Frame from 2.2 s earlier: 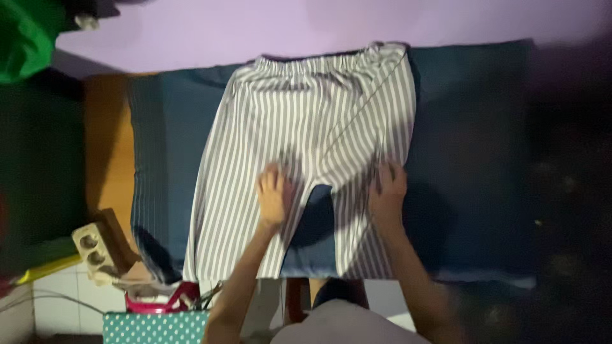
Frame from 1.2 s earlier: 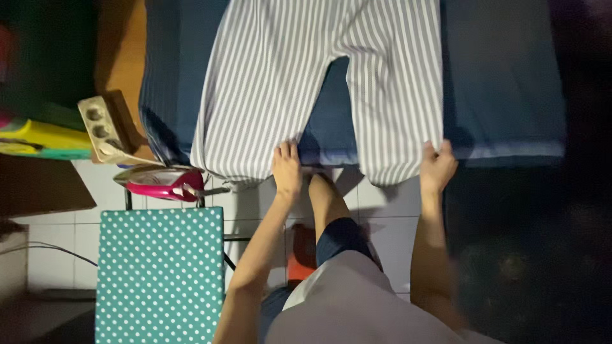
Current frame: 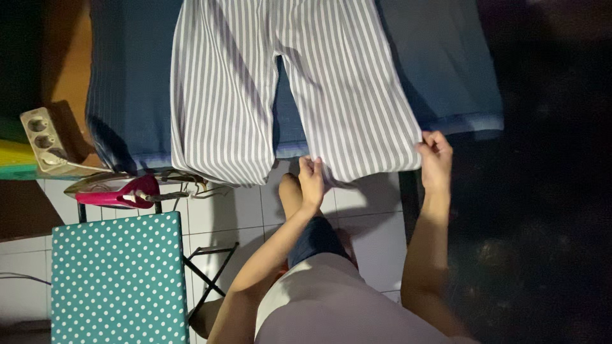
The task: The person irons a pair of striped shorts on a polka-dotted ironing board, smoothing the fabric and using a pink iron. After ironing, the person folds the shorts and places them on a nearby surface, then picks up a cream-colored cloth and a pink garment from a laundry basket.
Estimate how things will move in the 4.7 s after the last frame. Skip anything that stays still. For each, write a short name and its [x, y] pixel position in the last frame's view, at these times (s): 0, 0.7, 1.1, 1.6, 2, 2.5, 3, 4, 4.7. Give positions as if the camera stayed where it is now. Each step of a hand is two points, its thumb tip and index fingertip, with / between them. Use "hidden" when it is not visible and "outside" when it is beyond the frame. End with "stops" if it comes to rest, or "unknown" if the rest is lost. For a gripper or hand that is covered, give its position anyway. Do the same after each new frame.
grey and white striped shorts: [279, 50] [307, 46] [294, 60] [303, 51] [298, 51] [304, 49] [314, 56] [338, 142] [338, 142]
left hand: [316, 159]/[313, 163] [337, 169]/[333, 160] [336, 166]/[337, 162] [343, 171]/[342, 168] [345, 172]/[345, 170] [273, 182]/[269, 173] [221, 148]/[216, 145] [272, 204]/[269, 195] [326, 313]/[321, 305]
right hand: [418, 144]/[427, 144] [423, 139]/[438, 125] [426, 117]/[426, 115] [450, 117]/[461, 102] [447, 119]/[455, 119] [321, 142]/[321, 132] [310, 142]/[318, 144] [315, 177]/[310, 169] [314, 263]/[307, 266]

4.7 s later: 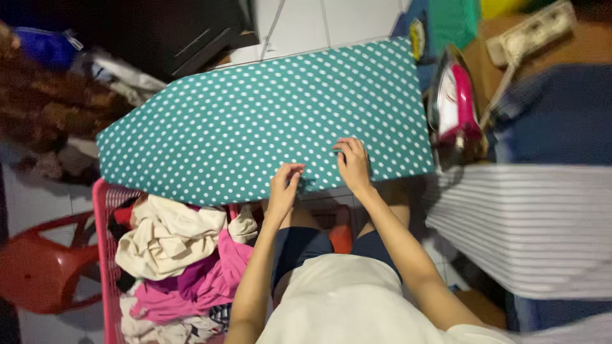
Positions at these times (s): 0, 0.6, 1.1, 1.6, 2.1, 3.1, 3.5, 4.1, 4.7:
cream garment: [172, 237] [172, 237] [143, 280] [197, 201] [283, 152] [337, 148] [341, 143] [341, 147] [310, 151]
left hand: [297, 172]/[302, 166] [278, 197]/[278, 187] [200, 282]/[194, 277] [201, 241]/[181, 245] [272, 167]/[249, 158] [375, 163]/[378, 155] [327, 162]/[315, 134] [308, 170]/[292, 167] [283, 122]/[269, 103]
right hand: [339, 153]/[335, 146] [303, 177]/[298, 163] [213, 259]/[187, 243] [261, 134]/[240, 138] [386, 114]/[386, 102] [393, 125]/[393, 122] [370, 125]/[380, 99] [380, 154]/[394, 141] [364, 160]/[374, 141]

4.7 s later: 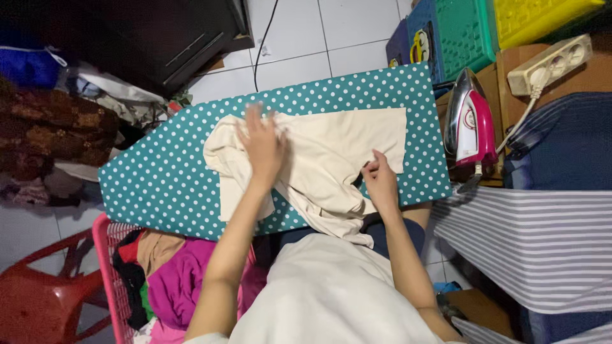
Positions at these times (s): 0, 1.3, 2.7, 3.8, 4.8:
cream garment: [314, 162] [148, 321] [175, 331] stops
magenta garment: [186, 282] [186, 282] [229, 125] [319, 139] [335, 154]
left hand: [287, 131]/[273, 110] [225, 272]/[216, 281] [210, 182]/[193, 162] [244, 173]/[233, 165] [374, 209]/[387, 193]
right hand: [362, 171]/[372, 152] [209, 279]/[170, 273] [274, 128]/[254, 127] [421, 112]/[417, 114] [431, 126]/[423, 126]

